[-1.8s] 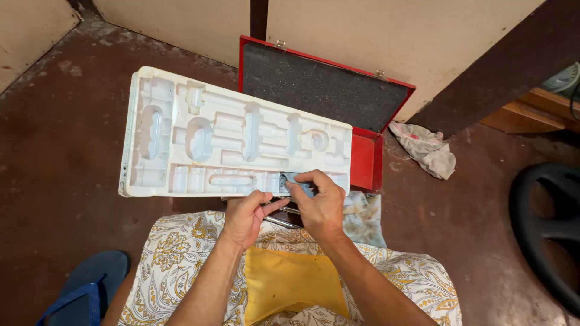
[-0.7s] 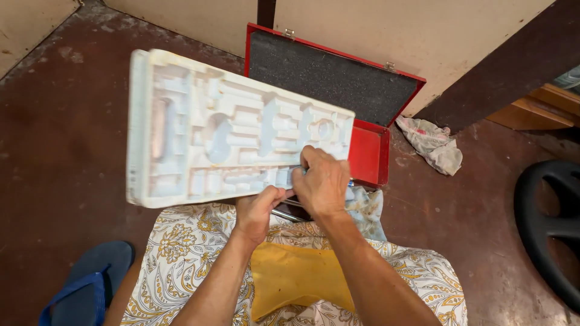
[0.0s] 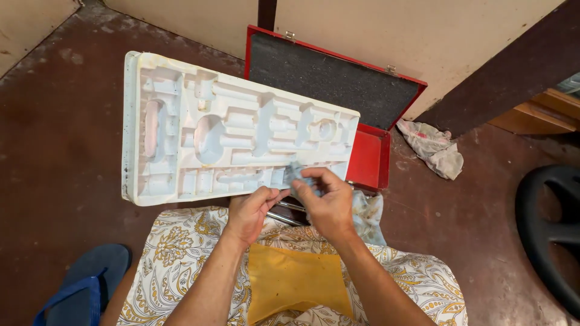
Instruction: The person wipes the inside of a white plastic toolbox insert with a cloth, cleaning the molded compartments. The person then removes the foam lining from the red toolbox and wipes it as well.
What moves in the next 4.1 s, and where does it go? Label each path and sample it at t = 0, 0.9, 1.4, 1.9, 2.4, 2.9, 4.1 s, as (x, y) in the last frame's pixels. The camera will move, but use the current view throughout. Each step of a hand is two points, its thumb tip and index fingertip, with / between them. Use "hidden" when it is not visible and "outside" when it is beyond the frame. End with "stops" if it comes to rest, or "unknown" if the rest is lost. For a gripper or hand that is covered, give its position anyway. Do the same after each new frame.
white molded plastic toolbox insert: (248, 135) (233, 135) (240, 134) (253, 127) (261, 136) (245, 129) (257, 127)
stained light blue cloth: (349, 201) (317, 190) (349, 202) (330, 202) (333, 214) (301, 197) (330, 202)
left hand: (269, 192)/(274, 183) (258, 186)/(261, 190) (261, 189)/(264, 193) (262, 192)/(269, 179) (260, 178)/(275, 192) (252, 179)/(269, 172) (248, 177)/(258, 175)
right hand: (297, 185)/(301, 176) (308, 185)/(305, 170) (295, 193)/(289, 181) (276, 198)/(265, 180) (266, 200)/(275, 190) (281, 185)/(292, 165) (266, 188)/(267, 164)

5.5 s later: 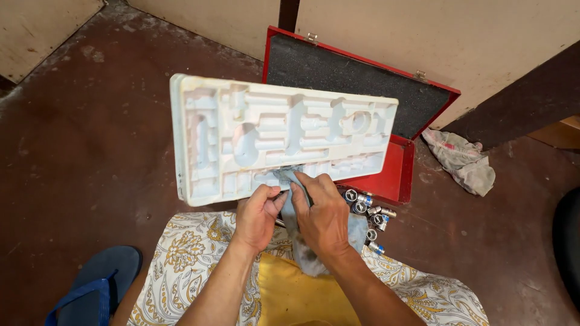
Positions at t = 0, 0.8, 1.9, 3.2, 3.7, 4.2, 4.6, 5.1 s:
stained light blue cloth: (297, 217) (305, 233) (298, 227) (297, 237) (296, 236) (298, 238) (293, 244) (304, 231)
left hand: (270, 185)/(275, 185) (266, 186)/(274, 187) (270, 186)/(271, 182) (267, 193)/(270, 186) (266, 190)/(267, 191) (267, 193)/(269, 190) (267, 196)/(272, 189) (262, 193)/(258, 175)
right hand: (294, 186)/(298, 171) (280, 218)/(271, 175) (289, 206)/(283, 169) (281, 209)/(271, 177) (285, 209)/(281, 202) (293, 210)/(289, 179) (280, 210)/(268, 179) (310, 221)/(319, 178)

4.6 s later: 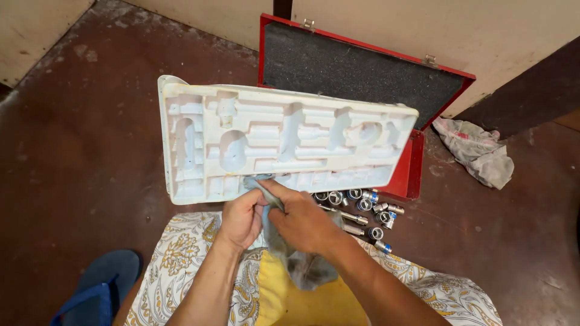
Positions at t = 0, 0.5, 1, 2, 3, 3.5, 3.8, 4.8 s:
white molded plastic toolbox insert: (285, 142) (272, 143) (270, 145) (268, 172) (227, 144) (270, 139) (269, 145) (262, 144)
stained light blue cloth: (288, 246) (300, 232) (315, 235) (320, 237) (325, 236) (331, 235) (326, 238) (306, 242)
left hand: (263, 196)/(267, 189) (257, 193)/(252, 175) (260, 192)/(260, 176) (246, 179)/(249, 165) (230, 139)/(219, 120) (249, 175)/(245, 161) (235, 179)/(247, 175) (281, 200)/(286, 196)
right hand: (274, 212)/(260, 179) (306, 221)/(315, 176) (333, 210)/(328, 187) (334, 214)/(330, 206) (343, 214)/(338, 202) (347, 206)/(343, 192) (334, 221)/(343, 213) (299, 238)/(306, 211)

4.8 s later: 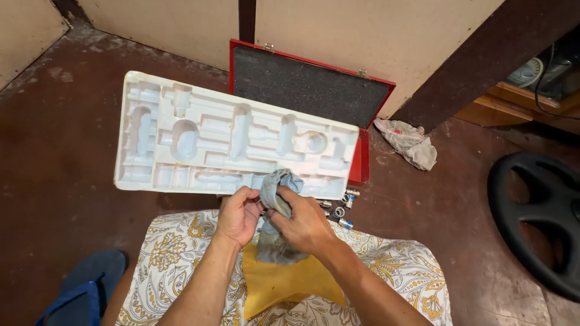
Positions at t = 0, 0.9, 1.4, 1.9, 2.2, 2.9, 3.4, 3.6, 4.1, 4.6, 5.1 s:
white molded plastic toolbox insert: (235, 143) (241, 146) (238, 141) (242, 144) (234, 144) (228, 139) (218, 136) (221, 137) (226, 137) (213, 143) (216, 138)
stained light blue cloth: (276, 217) (285, 224) (281, 224) (278, 220) (280, 221) (291, 219) (292, 222) (291, 222) (288, 224) (281, 224) (279, 226)
left hand: (253, 190)/(258, 186) (255, 187)/(259, 176) (253, 183)/(252, 172) (260, 188)/(261, 177) (256, 189)/(258, 181) (250, 185)/(250, 186) (250, 186)/(252, 186) (253, 186)/(254, 188) (257, 188)/(258, 172) (255, 188)/(261, 182) (263, 189)/(265, 181)
right hand: (271, 213)/(275, 193) (288, 197)/(291, 184) (287, 203)/(283, 189) (276, 205)/(270, 178) (273, 201)/(264, 178) (296, 200)/(298, 185) (307, 196)/(309, 190) (301, 196)/(303, 189) (283, 193)/(292, 187) (283, 203)/(274, 182) (287, 204)/(279, 182)

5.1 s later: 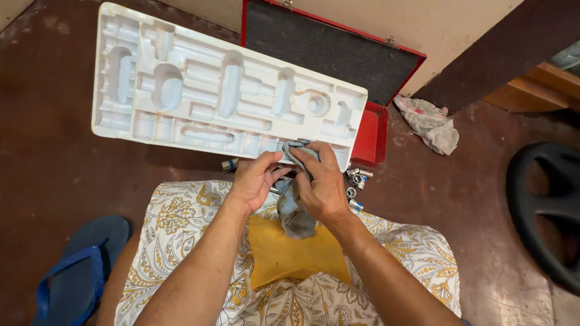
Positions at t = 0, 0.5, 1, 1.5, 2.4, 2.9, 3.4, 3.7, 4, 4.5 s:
white molded plastic toolbox insert: (227, 98) (229, 94) (221, 94) (230, 91) (224, 97) (217, 91) (217, 92) (208, 95) (189, 92) (192, 99)
stained light blue cloth: (293, 195) (289, 195) (293, 195) (304, 198) (293, 199) (299, 197) (293, 195) (303, 199) (310, 198) (306, 195)
left hand: (276, 156)/(278, 148) (278, 159)/(280, 155) (272, 157)/(275, 152) (272, 156)/(272, 155) (268, 154)/(269, 148) (264, 149)/(262, 140) (262, 145)/(261, 137) (261, 145)/(255, 135) (250, 141)/(249, 134) (258, 146)/(266, 140)
right hand: (301, 172)/(294, 149) (302, 180)/(285, 155) (303, 174)/(284, 148) (322, 177)/(314, 159) (295, 187)/(280, 147) (309, 185)/(302, 155) (294, 187)/(285, 151) (318, 192)/(318, 155) (321, 196)/(330, 157) (311, 186)/(308, 155)

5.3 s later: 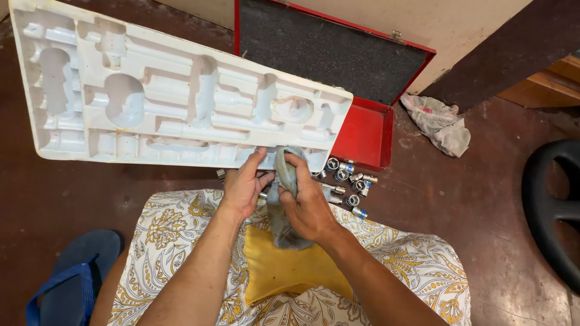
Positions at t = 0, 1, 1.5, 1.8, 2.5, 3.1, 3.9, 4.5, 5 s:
white molded plastic toolbox insert: (188, 101) (183, 106) (185, 105) (194, 105) (168, 109) (173, 96) (169, 105) (160, 107) (165, 98)
stained light blue cloth: (283, 199) (281, 204) (281, 201) (284, 205) (291, 206) (285, 207) (279, 212) (296, 208) (288, 208)
left hand: (261, 152)/(265, 147) (256, 152)/(259, 147) (255, 153)/(256, 148) (259, 153)/(257, 146) (245, 147)/(250, 144) (247, 149)/(257, 142) (262, 158)/(257, 149) (257, 152)/(253, 143) (256, 152)/(262, 145)
right hand: (284, 191)/(286, 156) (276, 187)/(275, 158) (276, 185)/(277, 169) (285, 185)/(280, 164) (301, 185)/(299, 161) (293, 185)/(287, 165) (278, 184)/(277, 168) (315, 191)/(314, 172) (293, 187)/(294, 159)

